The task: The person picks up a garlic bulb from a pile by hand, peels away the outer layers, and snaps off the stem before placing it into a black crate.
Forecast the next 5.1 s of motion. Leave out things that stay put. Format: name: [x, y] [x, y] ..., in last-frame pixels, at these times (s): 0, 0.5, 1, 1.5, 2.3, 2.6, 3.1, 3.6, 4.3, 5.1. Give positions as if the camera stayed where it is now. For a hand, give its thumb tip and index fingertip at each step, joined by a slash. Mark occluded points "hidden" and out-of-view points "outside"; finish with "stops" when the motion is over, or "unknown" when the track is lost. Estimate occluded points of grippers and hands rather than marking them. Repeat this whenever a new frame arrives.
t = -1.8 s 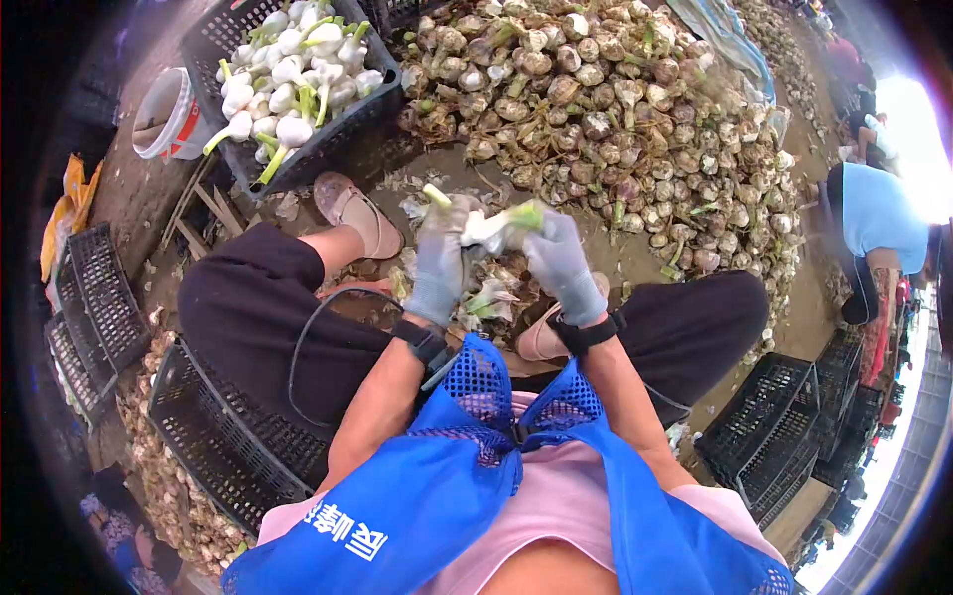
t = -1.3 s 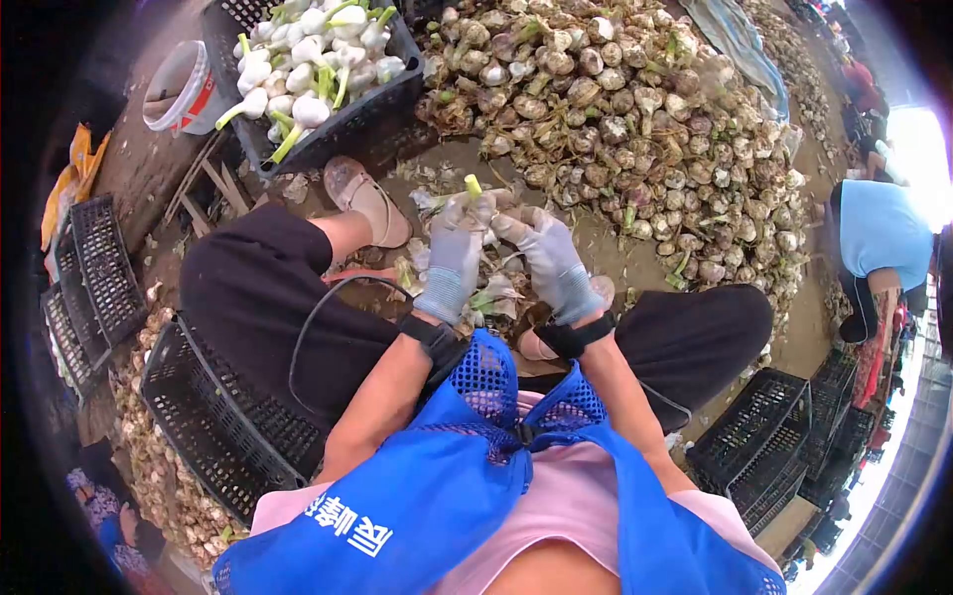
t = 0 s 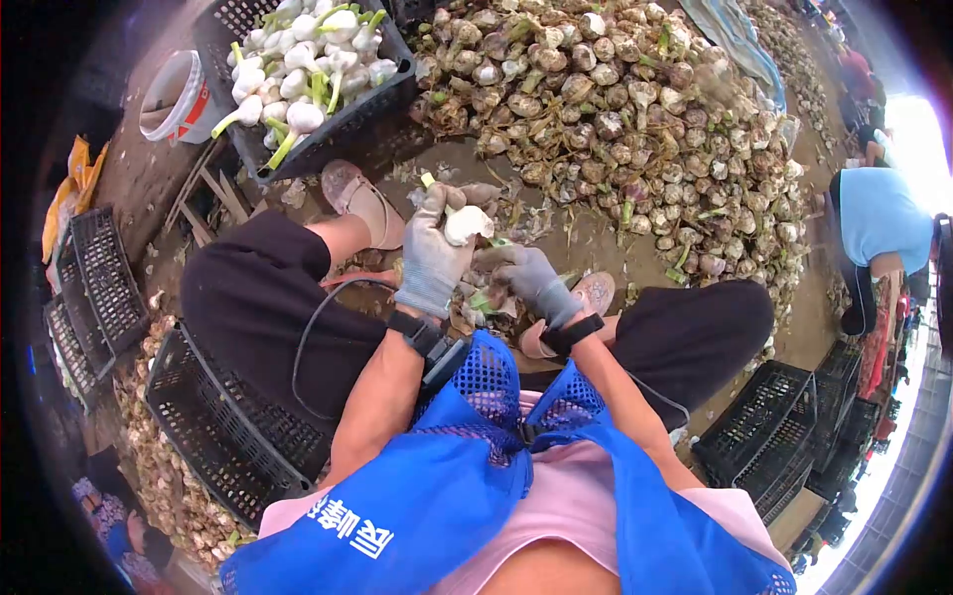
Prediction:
garlic bulb with green stem: [466, 225] [458, 225] [461, 223] [481, 60] hidden hidden hidden hidden hidden hidden
large garlic bulb with green stem: hidden hidden hidden hidden [640, 153] [514, 210] [464, 201] [494, 208] [494, 206] [483, 212]
left hand: [432, 183]/[456, 200] [433, 192]/[456, 202] [461, 207]/[468, 205] [435, 190]/[446, 186] [504, 202]/[516, 193] [518, 216]/[515, 183] [463, 199]/[450, 173] [513, 224]/[490, 179] [504, 220]/[486, 172] [452, 174]/[489, 188]
right hand: [495, 274]/[488, 256] [498, 284]/[495, 275] [485, 233]/[487, 212] [507, 75]/[489, 60] [675, 159]/[672, 148] [586, 196]/[565, 186] [568, 240]/[565, 222] [525, 201]/[512, 194] [532, 201]/[522, 186] [536, 229]/[525, 197]

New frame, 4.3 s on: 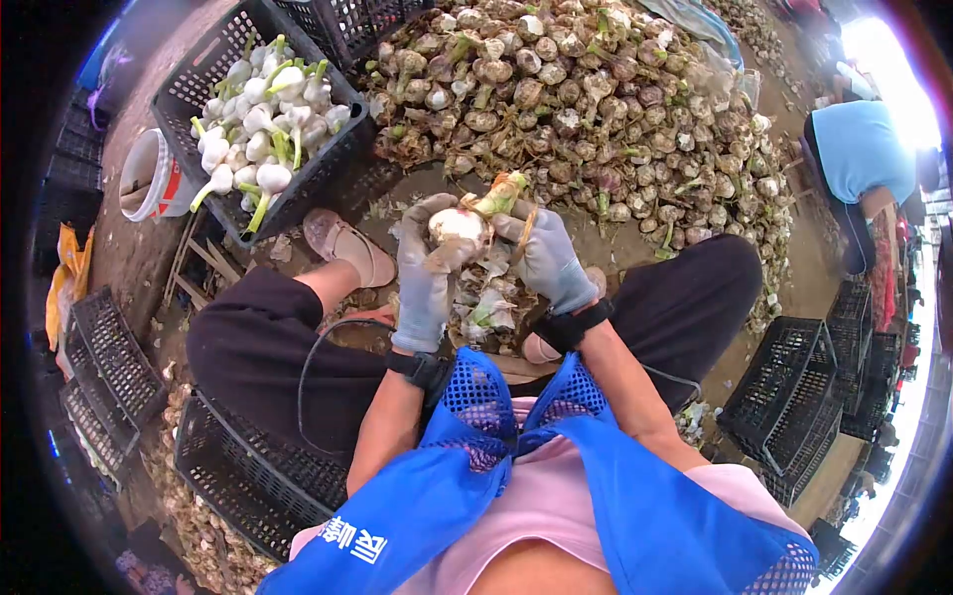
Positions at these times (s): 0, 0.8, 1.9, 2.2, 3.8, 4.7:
large garlic bulb with green stem: [459, 231] [453, 237] [455, 245] [457, 246] [443, 232] [442, 247]
left hand: [470, 243]/[445, 200] [416, 207]/[454, 213] [415, 210]/[452, 212] [469, 233]/[456, 211] [404, 221]/[411, 224] [404, 220]/[415, 219]
right hand: [493, 218]/[482, 206] [507, 243]/[491, 214] [496, 246]/[491, 239] [486, 261]/[483, 260] [521, 239]/[524, 238] [475, 263]/[478, 249]

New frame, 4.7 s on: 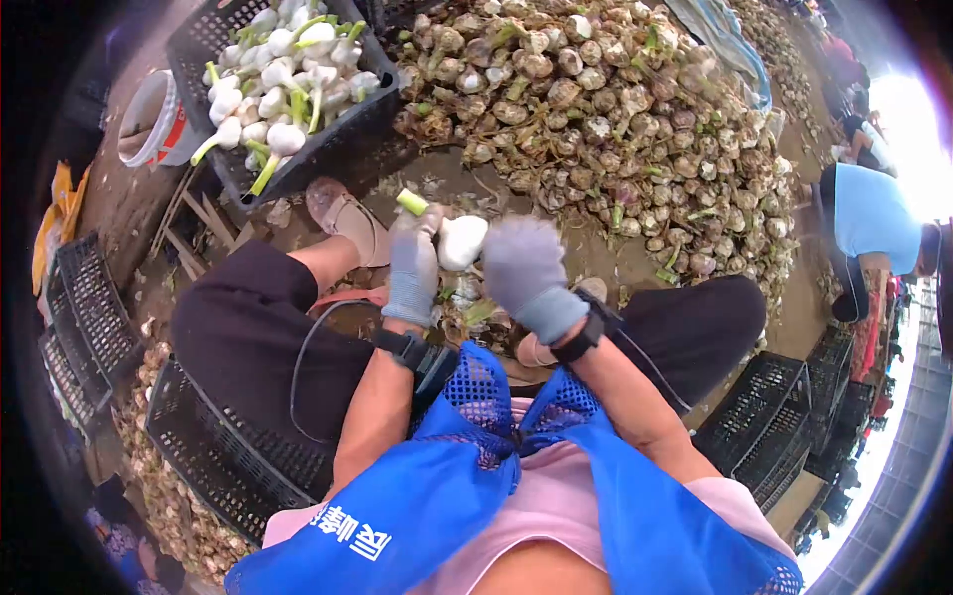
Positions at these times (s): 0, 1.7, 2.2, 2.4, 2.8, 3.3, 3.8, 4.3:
large garlic bulb with green stem: [460, 241] [412, 231] [436, 233] [436, 241] [435, 238] [430, 237] [341, 40] [353, 59]
left hand: [424, 207]/[436, 207] [378, 205]/[394, 195] [409, 200]/[422, 197] [404, 207]/[418, 204] [403, 208]/[417, 203] [404, 208]/[417, 208] [392, 192]/[396, 183] [447, 181]/[444, 165]
right hand: [493, 264]/[497, 249] [466, 191]/[457, 178] [456, 239]/[461, 203] [509, 191]/[491, 188] [465, 240]/[455, 200] [469, 240]/[462, 190] [448, 22]/[463, 10] [539, 93]/[537, 91]

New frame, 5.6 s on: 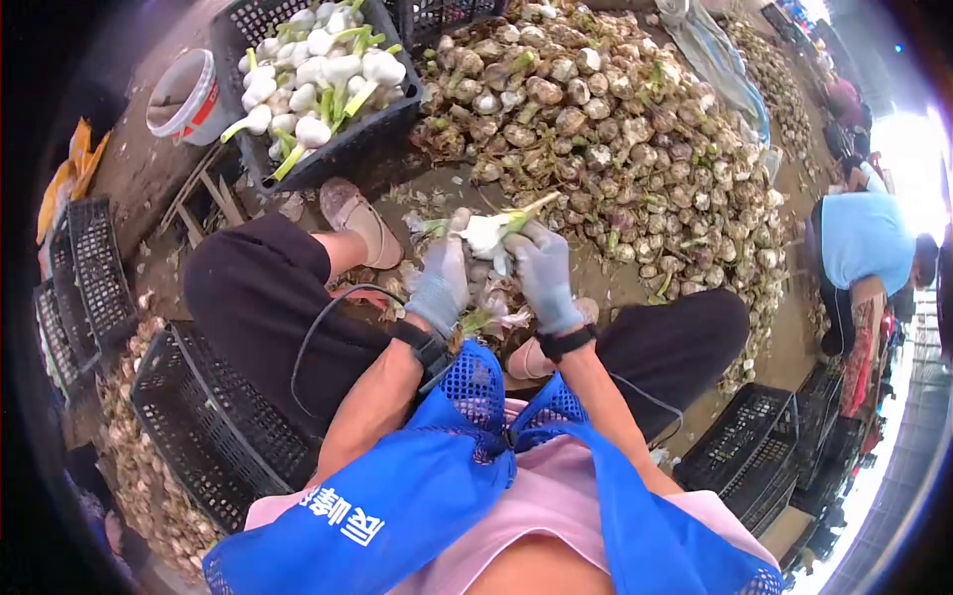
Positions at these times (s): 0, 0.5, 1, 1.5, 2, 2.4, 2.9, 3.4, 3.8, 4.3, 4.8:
garlic bulb with green stem: [484, 234] [485, 245] [483, 238] [478, 238] [450, 229] [499, 223] hidden hidden hidden hidden hidden
garlic bulb with green stem: hidden hidden hidden hidden hidden hidden hidden [480, 230] [510, 229] [506, 234] [481, 242]
left hand: [461, 215]/[485, 226] [460, 217]/[489, 229] [470, 216]/[485, 215] [464, 205]/[480, 206] [440, 203]/[453, 206] [441, 214]/[451, 216] [464, 223]/[475, 224] [458, 213]/[475, 198] [527, 247]/[503, 202] [521, 244]/[497, 206] [458, 206]/[488, 222]
right hand: [512, 241]/[505, 237] [523, 258]/[512, 250] [539, 256]/[522, 241] [499, 252]/[498, 238] [477, 315]/[479, 310] [490, 211]/[489, 206] [540, 100]/[544, 73] [505, 229]/[521, 205] [539, 225]/[533, 226] [533, 247]/[523, 243] [521, 254]/[513, 231]

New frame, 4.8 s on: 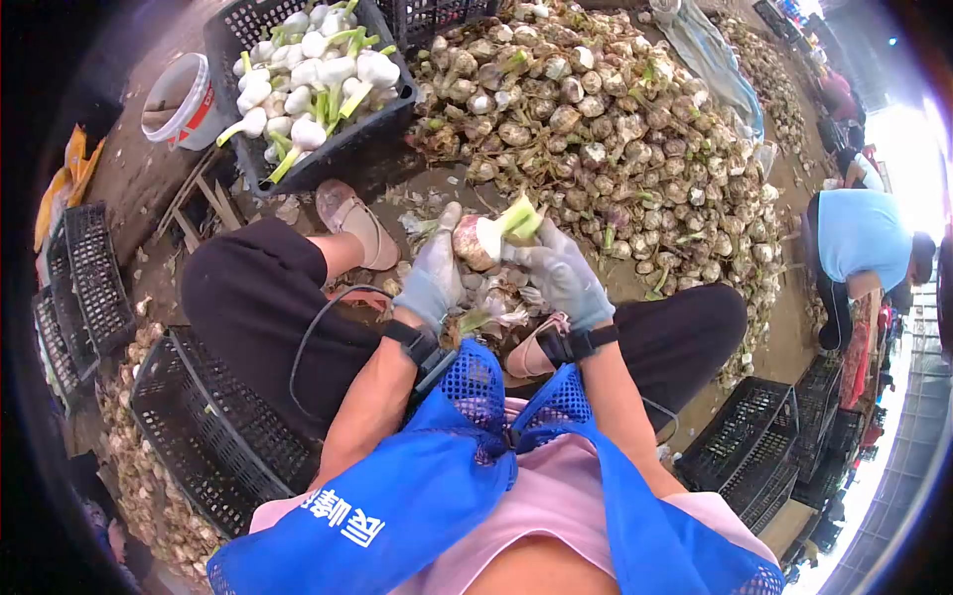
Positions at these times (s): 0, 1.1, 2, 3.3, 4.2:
garlic bulb with green stem: [478, 241] [485, 258] [462, 206] [460, 244] hidden
left hand: [455, 205]/[485, 220] [497, 240]/[495, 227] [428, 195]/[439, 191] [437, 214]/[436, 213] [450, 213]/[458, 216]
right hand: [518, 251]/[510, 229] [516, 281]/[506, 277] [510, 291]/[498, 248] [466, 256]/[462, 231] [567, 110]/[582, 116]

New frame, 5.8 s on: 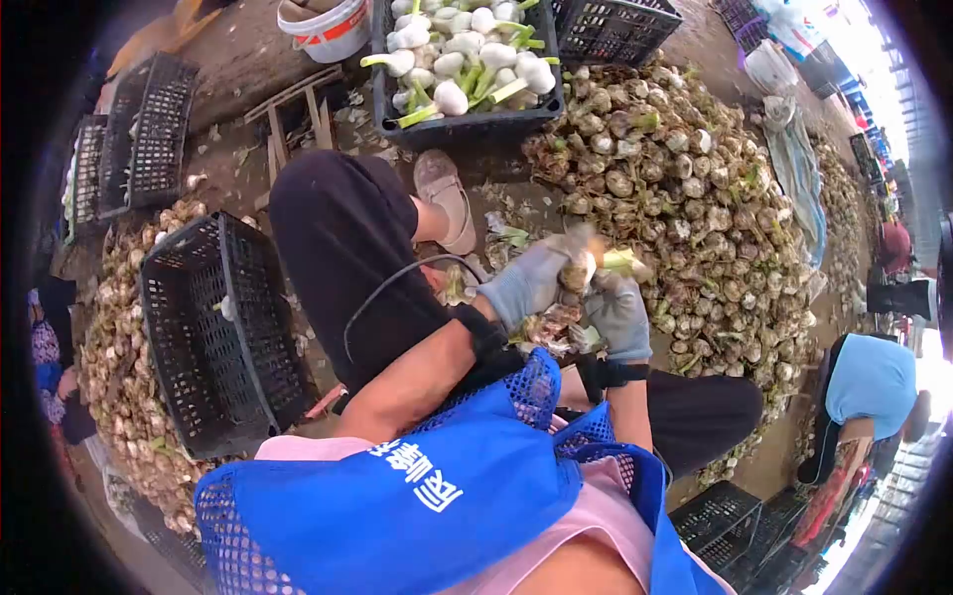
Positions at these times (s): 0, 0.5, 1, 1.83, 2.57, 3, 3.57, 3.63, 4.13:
garlic bulb with green stem: [576, 268] [570, 257] [573, 260] [567, 267] [561, 247] [553, 238] [564, 253] [565, 255] [555, 250]
left hand: [573, 230]/[589, 242] [560, 224]/[565, 237] [573, 234]/[575, 232] [584, 243]/[576, 242] [540, 215]/[554, 218] [531, 212]/[534, 212] [554, 225]/[551, 224] [553, 229]/[552, 229] [535, 219]/[538, 217]
right hand: [597, 287]/[594, 272] [600, 275]/[596, 263] [615, 292]/[608, 276] [599, 265]/[585, 260] [586, 291]/[577, 282] [596, 287]/[600, 282] [575, 273]/[573, 270] [576, 274]/[573, 275] [586, 260]/[593, 249]

